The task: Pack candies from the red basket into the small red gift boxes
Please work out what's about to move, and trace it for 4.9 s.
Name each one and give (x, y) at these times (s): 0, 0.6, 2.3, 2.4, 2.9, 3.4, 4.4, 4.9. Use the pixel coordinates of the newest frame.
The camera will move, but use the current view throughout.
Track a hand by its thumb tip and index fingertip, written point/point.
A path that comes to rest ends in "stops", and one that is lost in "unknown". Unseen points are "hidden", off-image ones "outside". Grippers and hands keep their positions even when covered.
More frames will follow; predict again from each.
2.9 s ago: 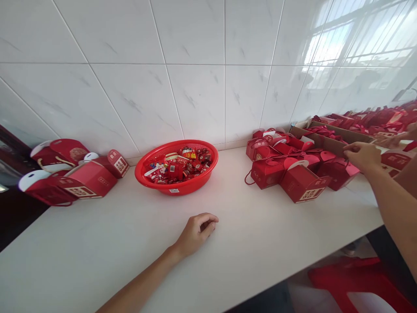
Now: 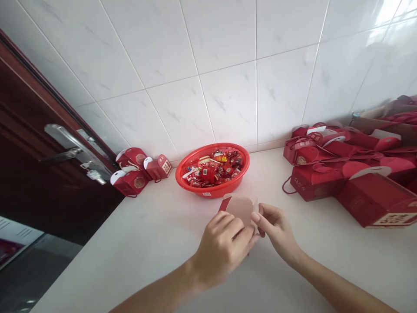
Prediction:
red gift box with double-happiness label: (240, 214) (227, 216) stops
red candy packet with wedding couple: (221, 158) (221, 158) (220, 155) (229, 142) (266, 188) (261, 193) stops
left hand: (255, 230)/(254, 233) (225, 223)/(223, 208) (225, 150)/(221, 151) (229, 146)/(226, 146) (269, 188)/(266, 189) unknown
right hand: (247, 213)/(262, 229) (249, 200)/(260, 219) (247, 241)/(257, 258) (259, 209)/(259, 217) (264, 188)/(256, 184) (261, 193)/(254, 189) (264, 189)/(260, 197) (263, 190)/(258, 196)

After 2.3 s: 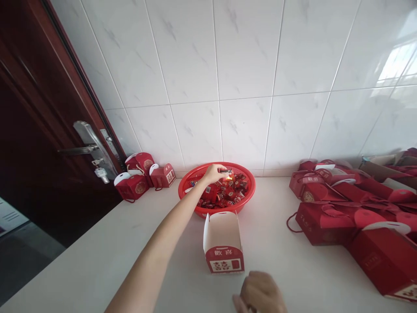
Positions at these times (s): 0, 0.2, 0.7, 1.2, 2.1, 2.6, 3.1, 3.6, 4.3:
red candy packet with wedding couple: (227, 176) (238, 165) (273, 224) (266, 229) (269, 231) stops
left hand: (233, 171)/(229, 172) (238, 170)/(234, 168) (276, 226)/(273, 225) unknown
right hand: (245, 284)/(253, 310) (263, 247)/(262, 256) (271, 223)/(262, 217) (267, 229)/(259, 222) (271, 225)/(265, 231) (270, 226)/(263, 230) stops

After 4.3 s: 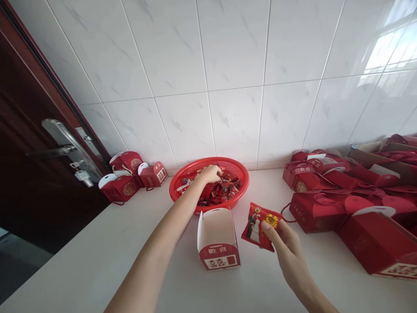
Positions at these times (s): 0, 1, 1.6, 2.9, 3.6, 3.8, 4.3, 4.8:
red candy packet with wedding couple: (262, 227) (268, 219) (275, 221) (269, 224) stops
dark red candy packet with white label: (220, 175) (232, 165) (268, 208) (260, 211) (263, 210) (263, 209) (268, 209) (270, 211)
red candy packet with round emblem: hidden hidden hidden (220, 183) (256, 211) (258, 211) (261, 208) (261, 209)
left hand: (223, 178)/(223, 176) (239, 167)/(238, 165) (252, 190)/(255, 186) (219, 180)/(221, 184) (259, 203)/(258, 207) (259, 202)/(258, 205) (258, 193)/(255, 193) (190, 204)/(195, 204)
right hand: (263, 220)/(256, 225) (271, 214)/(265, 220) (266, 214)/(263, 209) (261, 219)/(260, 217) (260, 219)/(259, 215) (264, 219)/(260, 216) (266, 217)/(264, 214) (266, 218)/(264, 219)

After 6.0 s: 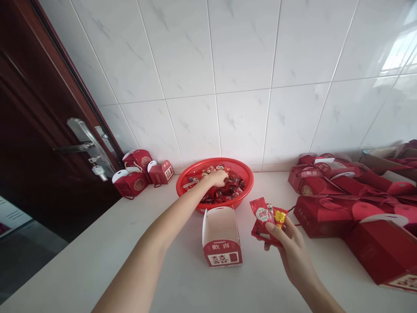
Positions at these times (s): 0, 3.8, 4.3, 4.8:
red candy packet with wedding couple: (272, 225) (259, 204) (243, 185) (254, 181)
dark red candy packet with white label: (269, 213) (253, 195) (235, 179) (246, 176)
red candy packet with round emblem: (261, 211) (244, 198) (225, 180) (234, 177)
small orange-red candy packet: hidden hidden (214, 175) (221, 222)
right hand: (266, 220)/(265, 218) (248, 206)/(250, 200) (228, 187)/(233, 182) (240, 184)/(246, 180)

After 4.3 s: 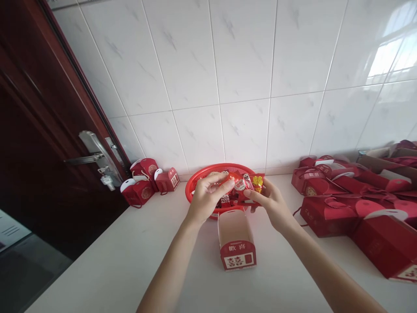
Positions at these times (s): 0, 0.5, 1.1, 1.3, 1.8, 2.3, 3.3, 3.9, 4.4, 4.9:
red candy packet with wedding couple: (255, 187) (264, 183) (258, 188) (253, 193) (265, 184) (266, 188) (268, 190) (272, 187) (263, 190) (256, 197)
dark red candy packet with white label: (248, 182) (256, 179) (249, 186) (245, 189) (255, 180) (261, 175) (267, 172) (268, 171) (252, 184) (241, 192)
red candy packet with round emblem: (239, 183) (247, 181) (239, 188) (235, 190) (236, 193) (242, 190) (242, 181) (230, 201) (237, 236) (237, 236)
small orange-red candy packet: (231, 178) (238, 222) (230, 237) stops
left hand: (237, 180)/(235, 181) (235, 219)/(245, 217) (242, 188)/(240, 188) (241, 187)/(240, 186) (240, 191)/(233, 182) (243, 193)/(240, 183) (237, 186)/(229, 189) (226, 200)/(228, 197) (235, 198)/(239, 193) (243, 194)/(238, 182)
right hand: (243, 189)/(244, 185) (253, 187)/(257, 183) (246, 194)/(247, 189) (242, 201)/(242, 190) (257, 186)/(255, 181) (259, 181)/(255, 177) (264, 178)/(263, 176) (266, 179)/(266, 174) (251, 194)/(252, 186) (242, 207)/(246, 195)

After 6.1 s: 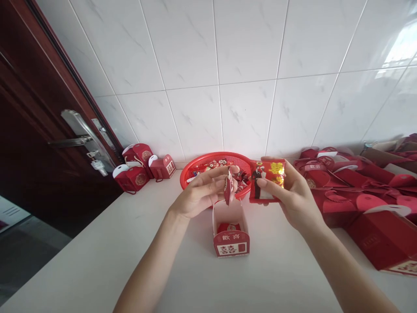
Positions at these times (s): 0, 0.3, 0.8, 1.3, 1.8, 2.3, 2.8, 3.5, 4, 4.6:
red candy packet with wedding couple: (268, 180) (262, 187) (262, 190) (262, 185) (260, 186) (250, 185) (247, 178) (237, 179) (234, 185) (239, 185)
dark red candy packet with white label: (229, 186) (232, 186) (241, 182) (231, 221) (230, 230) stops
left hand: (229, 180)/(240, 172) (230, 181)/(243, 169) (236, 183)/(237, 169) (232, 211)/(234, 225) (233, 198)/(236, 211) (248, 192)/(240, 201) (243, 184)/(243, 181) (237, 177)/(236, 182) (237, 179)/(233, 180) (224, 182)/(224, 182)
right hand: (258, 178)/(262, 162) (251, 184)/(247, 176) (250, 180)/(251, 190) (252, 182)/(250, 181) (252, 183)/(245, 179) (248, 185)/(256, 150) (250, 184)/(250, 175) (243, 194)/(243, 179) (240, 199)/(242, 181) (251, 182)/(256, 182)

